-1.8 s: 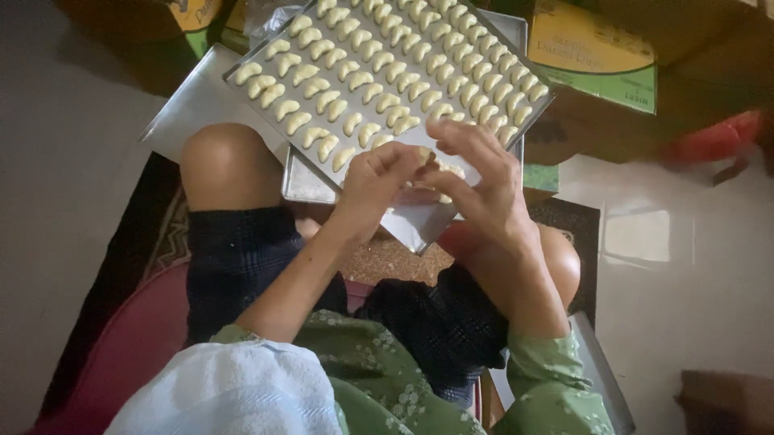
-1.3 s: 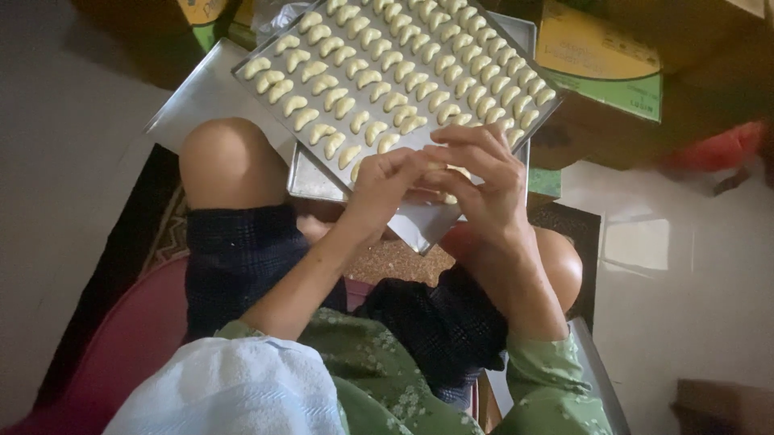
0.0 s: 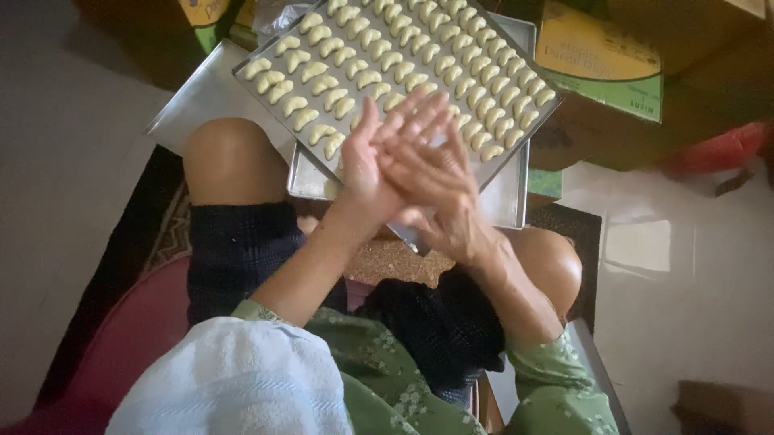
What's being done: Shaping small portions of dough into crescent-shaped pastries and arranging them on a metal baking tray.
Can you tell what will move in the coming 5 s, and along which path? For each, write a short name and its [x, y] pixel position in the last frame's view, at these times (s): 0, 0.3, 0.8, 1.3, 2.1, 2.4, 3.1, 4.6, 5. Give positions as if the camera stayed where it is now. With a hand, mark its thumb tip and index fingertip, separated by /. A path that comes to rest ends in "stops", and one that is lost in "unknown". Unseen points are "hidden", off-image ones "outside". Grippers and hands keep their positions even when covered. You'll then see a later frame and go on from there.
small crescent dough piece: hidden hidden hidden hidden [386, 158] [398, 157] [428, 156] [364, 181] [371, 179]
left hand: [365, 96]/[427, 88] [351, 95]/[427, 82] [343, 94]/[413, 75] [338, 91]/[414, 79] [344, 96]/[421, 84] [346, 98]/[417, 85] [414, 148]/[432, 152] [312, 147]/[326, 133] [332, 152]/[341, 139]
right hand: [389, 210]/[372, 157] [416, 202]/[386, 147] [411, 212]/[377, 148] [413, 212]/[378, 157] [406, 208]/[390, 135] [412, 207]/[379, 146] [435, 159]/[437, 144] [368, 175]/[373, 181] [393, 206]/[392, 214]

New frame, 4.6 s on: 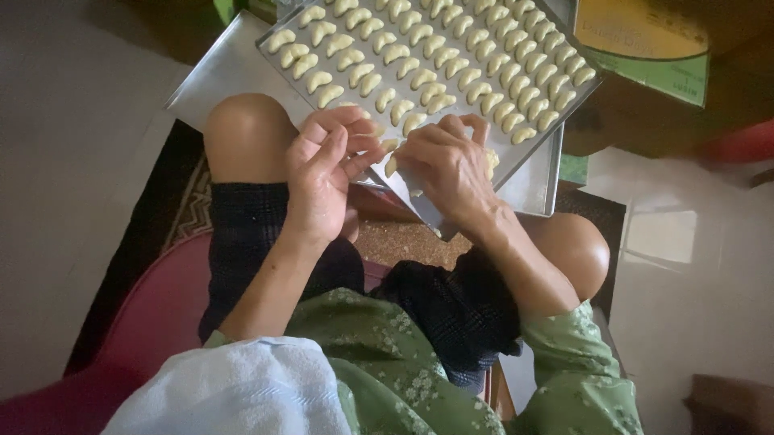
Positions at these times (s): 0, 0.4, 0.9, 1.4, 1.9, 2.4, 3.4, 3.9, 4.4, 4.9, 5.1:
small crescent dough piece: hidden hidden hidden hidden hidden hidden hidden [489, 139] [474, 141] [454, 142] [440, 141]
left hand: [342, 128]/[355, 113] [362, 133]/[371, 119] [434, 169]/[440, 148] [465, 195]/[469, 143] [459, 190]/[462, 143] [457, 188]/[462, 151] [455, 188]/[463, 158] [460, 173]/[465, 134] [472, 149]/[485, 128] [453, 145]/[457, 127] [442, 144]/[447, 124]
right hand: [396, 158]/[401, 165] [422, 191]/[421, 200] [486, 153]/[483, 154] [472, 156]/[471, 156] [478, 141]/[476, 139] [473, 144]/[471, 139] [477, 140]/[474, 141] [487, 138]/[491, 122] [475, 154]/[472, 125] [497, 135]/[489, 117] [464, 159]/[462, 141]

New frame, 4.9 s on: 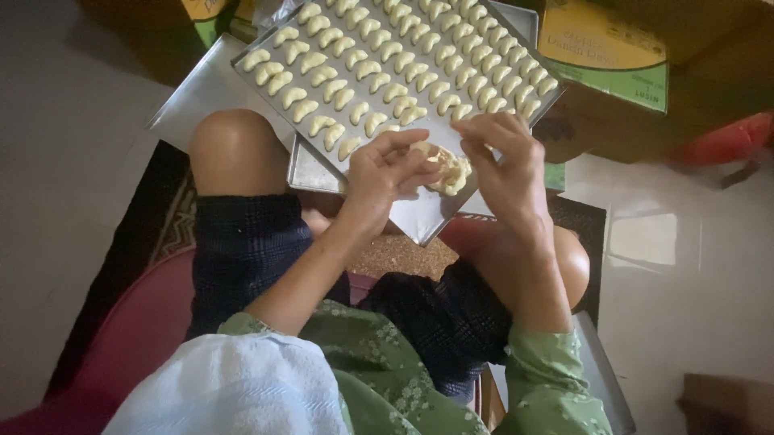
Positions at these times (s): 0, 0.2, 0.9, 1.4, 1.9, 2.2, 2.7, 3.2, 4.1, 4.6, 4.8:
small crescent dough piece: [422, 150] [409, 148] [423, 162] [423, 155] [419, 162] [420, 156] hidden hidden [439, 153] [432, 162] [432, 165]
left hand: [421, 152]/[425, 135] [411, 152]/[414, 133] [422, 166]/[427, 148] [422, 161]/[426, 142] [435, 163]/[440, 151] [424, 160]/[426, 143] [425, 150]/[441, 146] [422, 142]/[440, 155] [427, 146]/[445, 136] [432, 147]/[439, 155] [431, 154]/[442, 160]
right hand: [462, 141]/[453, 124] [434, 165]/[431, 148] [429, 173]/[428, 159] [431, 163]/[437, 145] [429, 168]/[428, 157] [446, 154]/[446, 150] [424, 159]/[425, 149] [424, 153]/[424, 139] [423, 159]/[433, 116] [432, 160]/[436, 133] [436, 156]/[433, 148]

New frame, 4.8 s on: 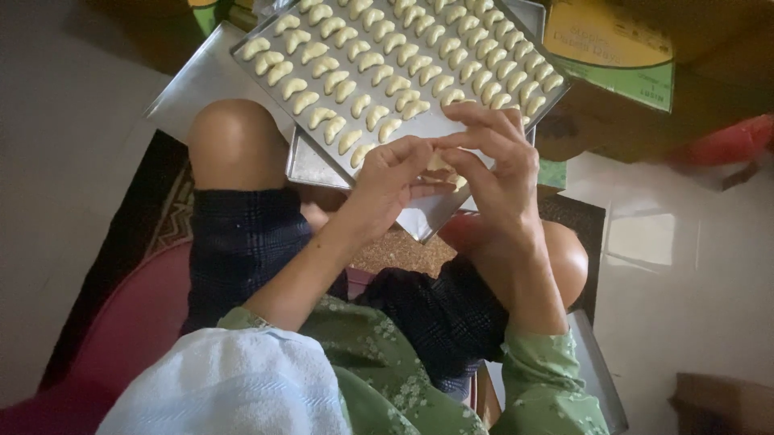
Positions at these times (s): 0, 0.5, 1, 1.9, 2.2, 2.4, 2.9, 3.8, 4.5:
small crescent dough piece: [435, 161] [433, 161] [430, 161] hidden hidden hidden [411, 145] hidden hidden
left hand: [434, 149]/[446, 155] [445, 158]/[445, 163] [433, 156]/[438, 144] [430, 139]/[445, 150] [409, 87]/[460, 84] [376, 65]/[436, 56] [388, 71]/[466, 69] [364, 58]/[433, 48] [340, 59]/[417, 44]
right hand: [440, 151]/[437, 142] [442, 147]/[441, 147] [447, 160]/[451, 155] [438, 148]/[428, 132] [411, 158]/[406, 148] [418, 207]/[392, 142] [428, 182]/[406, 119] [436, 197]/[394, 146] [416, 203]/[383, 136]

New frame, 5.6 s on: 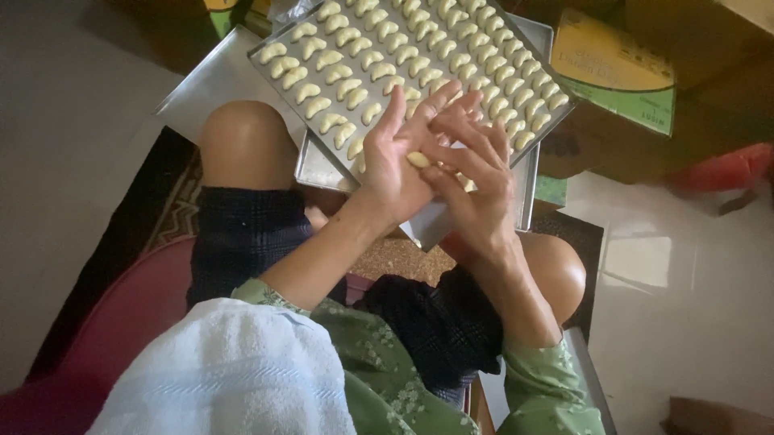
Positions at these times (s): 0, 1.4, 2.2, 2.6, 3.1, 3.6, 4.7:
small crescent dough piece: [418, 160] [385, 189] [391, 183] stops
left hand: [396, 86]/[461, 79] [317, 117]/[337, 103] [352, 150]/[362, 143] [367, 156]/[375, 147] [389, 163]/[395, 154] [394, 168]/[402, 158] [442, 186]/[460, 153]
right hand: [424, 164]/[421, 144] [393, 182]/[393, 176] [408, 178]/[399, 176] [453, 158]/[444, 153] [427, 177]/[430, 178] [426, 170]/[428, 174] [468, 165]/[457, 157]

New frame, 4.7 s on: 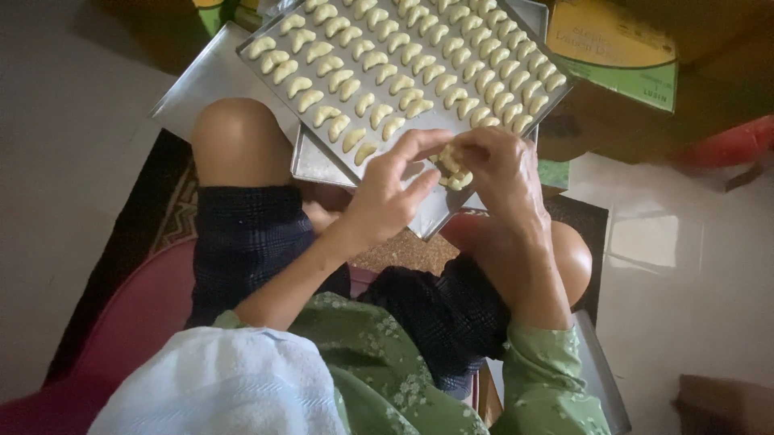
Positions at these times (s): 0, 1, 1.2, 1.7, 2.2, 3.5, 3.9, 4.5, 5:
small dough piece: [451, 151] [465, 139] [468, 137] [460, 134] [458, 136] [440, 137] [437, 133] [445, 134] [452, 135]
left hand: [436, 174]/[454, 139] [440, 151]/[458, 116] [453, 207]/[476, 221] [317, 337]/[383, 374] [358, 291]/[411, 335] [456, 142]/[457, 132] [450, 137]/[448, 145] [446, 134]/[447, 141] [444, 136]/[453, 130]
right hand: [463, 151]/[452, 144] [469, 134]/[474, 127] [467, 135]/[471, 130] [462, 132]/[464, 123] [463, 134]/[460, 130] [446, 149]/[451, 130] [446, 143]/[450, 128] [444, 147]/[450, 128] [446, 138]/[454, 117]

